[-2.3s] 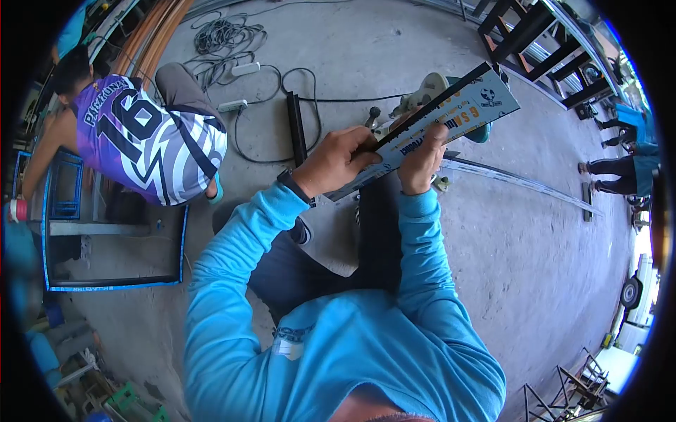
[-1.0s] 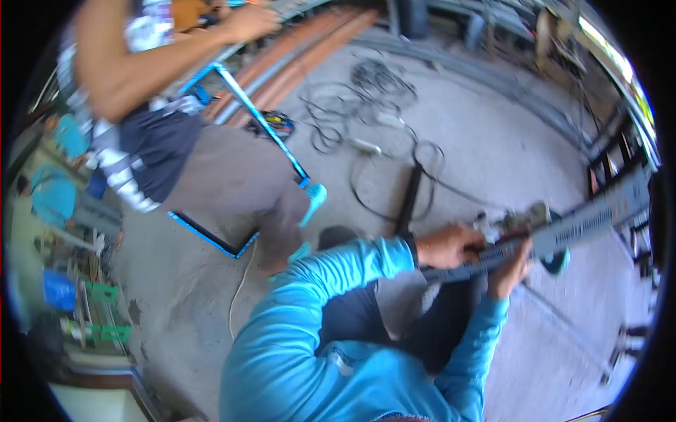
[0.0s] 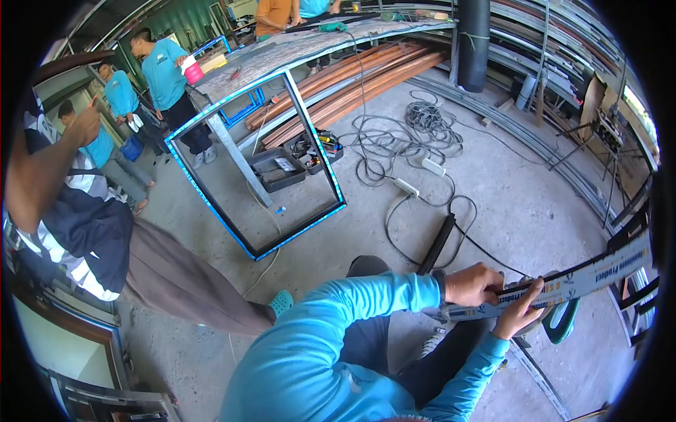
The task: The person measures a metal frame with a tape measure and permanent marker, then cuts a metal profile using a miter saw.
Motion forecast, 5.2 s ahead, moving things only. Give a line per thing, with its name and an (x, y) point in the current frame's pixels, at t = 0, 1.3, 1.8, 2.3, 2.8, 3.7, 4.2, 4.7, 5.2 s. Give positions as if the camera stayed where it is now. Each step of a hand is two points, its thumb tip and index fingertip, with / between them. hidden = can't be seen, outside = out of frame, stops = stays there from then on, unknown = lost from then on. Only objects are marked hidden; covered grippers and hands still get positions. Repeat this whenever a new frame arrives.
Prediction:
black aluminium profile with printed film: (555, 289) (568, 303) (555, 317) (565, 296) (535, 301) (540, 339) (505, 357) (517, 354) (510, 350)
left hand: (493, 301)/(495, 293) (498, 320)/(498, 310) (492, 337)/(492, 331) (489, 319)/(502, 304) (496, 316)/(515, 280) (492, 311)/(499, 305) (493, 315)/(495, 307) (499, 376)/(532, 308) (508, 359)/(523, 331)
right hand: (539, 282)/(534, 282) (554, 298)/(541, 302) (570, 312)/(549, 300) (560, 314)/(545, 288) (541, 322)/(552, 277) (568, 383)/(574, 335) (543, 416)/(546, 418) (486, 364)/(514, 359) (525, 364)/(534, 338)

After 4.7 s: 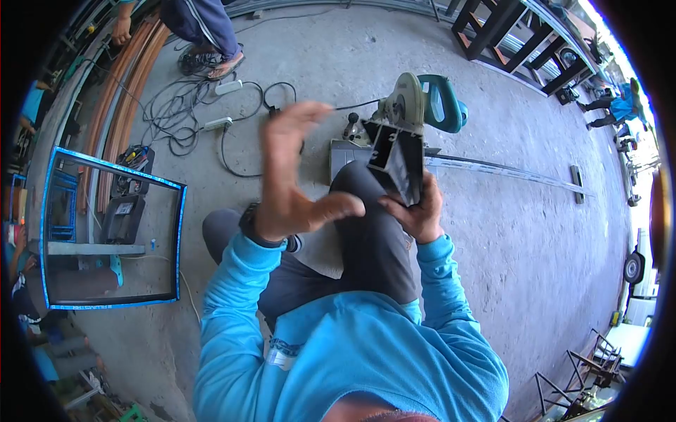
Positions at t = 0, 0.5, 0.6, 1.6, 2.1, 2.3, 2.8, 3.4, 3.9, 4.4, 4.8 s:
black aluminium profile with printed film: (399, 167) (356, 175) (361, 178) (242, 152) (245, 150) (272, 141) (298, 152) (297, 166) (308, 160) (316, 154) (317, 156)
left hand: (366, 214)/(325, 116) (376, 182)/(345, 146) (375, 182)/(347, 148) (142, 143)/(143, 128) (106, 170)/(114, 144) (115, 140)/(130, 125) (275, 140)/(266, 119) (319, 167)/(305, 159) (337, 158)/(323, 144) (348, 153)/(332, 140) (346, 155)/(333, 144)
right hand: (375, 201)/(401, 174) (387, 176)/(374, 141) (384, 174)/(370, 146) (507, 346)/(502, 352) (444, 199)/(450, 187) (381, 175)/(388, 146) (344, 165)/(344, 158) (373, 222)/(380, 213) (384, 150)/(398, 151) (460, 148)/(461, 145) (434, 76)/(451, 76)

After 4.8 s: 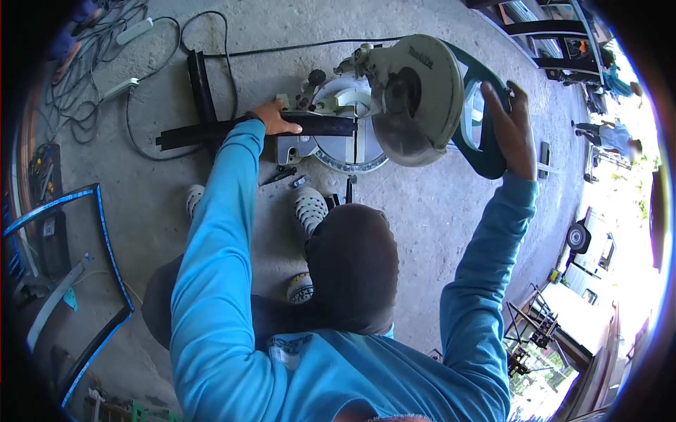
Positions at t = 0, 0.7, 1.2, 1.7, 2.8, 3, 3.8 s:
Makita miter saw with teal handle: (420, 100) (405, 124) (401, 125) stops
right hand: (497, 86)/(508, 83) (479, 156)/(442, 153) (470, 165)/(437, 162) (466, 168)/(434, 165) stops

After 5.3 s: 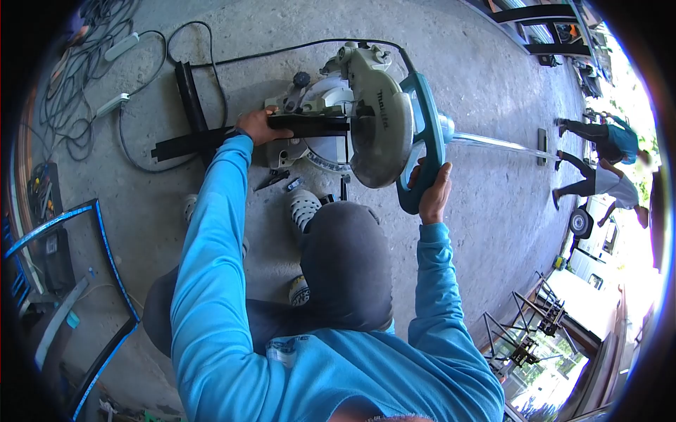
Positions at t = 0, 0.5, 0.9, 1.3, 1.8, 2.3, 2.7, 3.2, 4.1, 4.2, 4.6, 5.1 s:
black aluminium profile with printed film: (250, 132) (250, 131) (249, 132) (240, 157) (278, 212) (262, 226) (193, 128) (227, 158) (245, 133) stops
Makita miter saw with teal handle: (384, 123) (384, 122) (388, 122) (415, 103) (415, 103) (415, 103) (415, 103) (415, 103) (404, 94) (404, 95) (393, 115) (389, 118)
left hand: (289, 135)/(276, 110) (290, 135)/(274, 112) (289, 137)/(274, 110) (252, 159)/(241, 153) (243, 191)/(225, 197) (234, 208)/(212, 216) (181, 115)/(197, 111) (186, 135)/(168, 134) (286, 135)/(263, 106) (288, 135)/(266, 106) (289, 136)/(273, 109) (288, 137)/(273, 108)
right hand: (451, 164)/(420, 162) (451, 166)/(420, 163) (461, 157)/(427, 154) (534, 156)/(533, 135) (408, 216)/(408, 193) (380, 215)/(375, 194) (378, 216)/(372, 201) (306, 193)/(306, 169) (486, 80)/(499, 82) (486, 80)/(487, 84) (477, 145)/(435, 139) (461, 157)/(427, 158)

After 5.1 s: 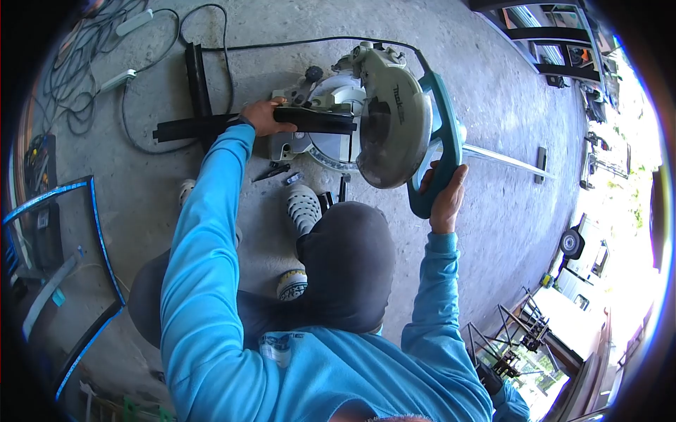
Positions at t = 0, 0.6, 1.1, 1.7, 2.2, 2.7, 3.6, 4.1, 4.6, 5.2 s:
black aluminium profile with printed film: (255, 122) (255, 123) (255, 122) (254, 122) (255, 122) (254, 122) (254, 122) (254, 122) (234, 146) (233, 178)
Makita miter saw with teal handle: (398, 121) (394, 124) (392, 124) (392, 125) (392, 125) (391, 126) (390, 125) (391, 126) (401, 127) (410, 106)
left hand: (294, 130)/(282, 99) (293, 130)/(283, 99) (293, 130)/(283, 100) (293, 129)/(283, 100) (293, 130)/(283, 100) (292, 129)/(284, 99) (292, 129)/(284, 101) (294, 130)/(283, 101) (261, 144)/(249, 138) (210, 192)/(196, 187)
right hand: (467, 167)/(433, 165) (458, 175)/(426, 170) (457, 176)/(425, 171) (456, 177)/(425, 171) (456, 177)/(424, 171) (455, 178)/(423, 172) (453, 179)/(422, 173) (452, 180)/(422, 173) (480, 166)/(453, 148) (343, 223)/(346, 218)

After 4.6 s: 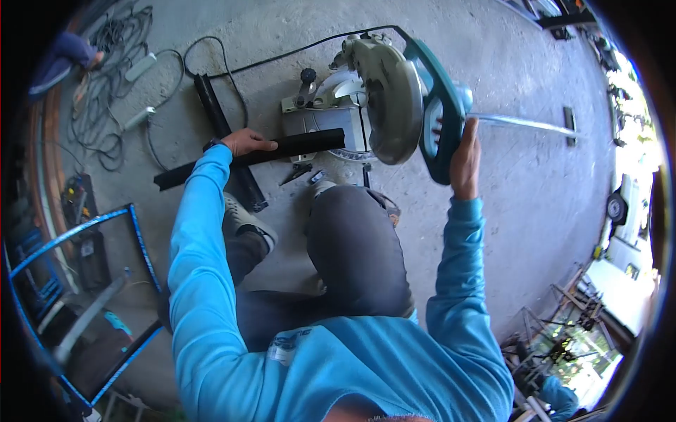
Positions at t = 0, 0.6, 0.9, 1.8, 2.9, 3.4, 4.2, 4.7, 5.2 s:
black aluminium profile with printed film: (251, 154) (240, 176) (245, 177) (240, 195) (247, 314) (267, 322) (330, 297) (324, 306) (229, 169)
Makita miter saw with teal handle: (396, 103) (398, 81) stops
short black profile offcut: (349, 196) (359, 201) (360, 198) (361, 166) (426, 267) (416, 280) (410, 282) (416, 266) (376, 210)
left hand: (274, 147)/(264, 145) (219, 188)/(211, 188) (231, 195)/(216, 183) (262, 191)/(249, 184) (266, 338)/(215, 289) (269, 334)/(255, 307) (319, 300)/(331, 277) (324, 318)/(330, 290) (257, 174)/(246, 147)
right hand: (476, 119)/(450, 111) (371, 212)/(373, 206) (360, 207)/(365, 197) (356, 180)/(362, 156) (413, 282)/(430, 274) (407, 293)/(416, 281) (421, 300)/(437, 289) (419, 287)/(430, 267) (380, 218)/(388, 205)

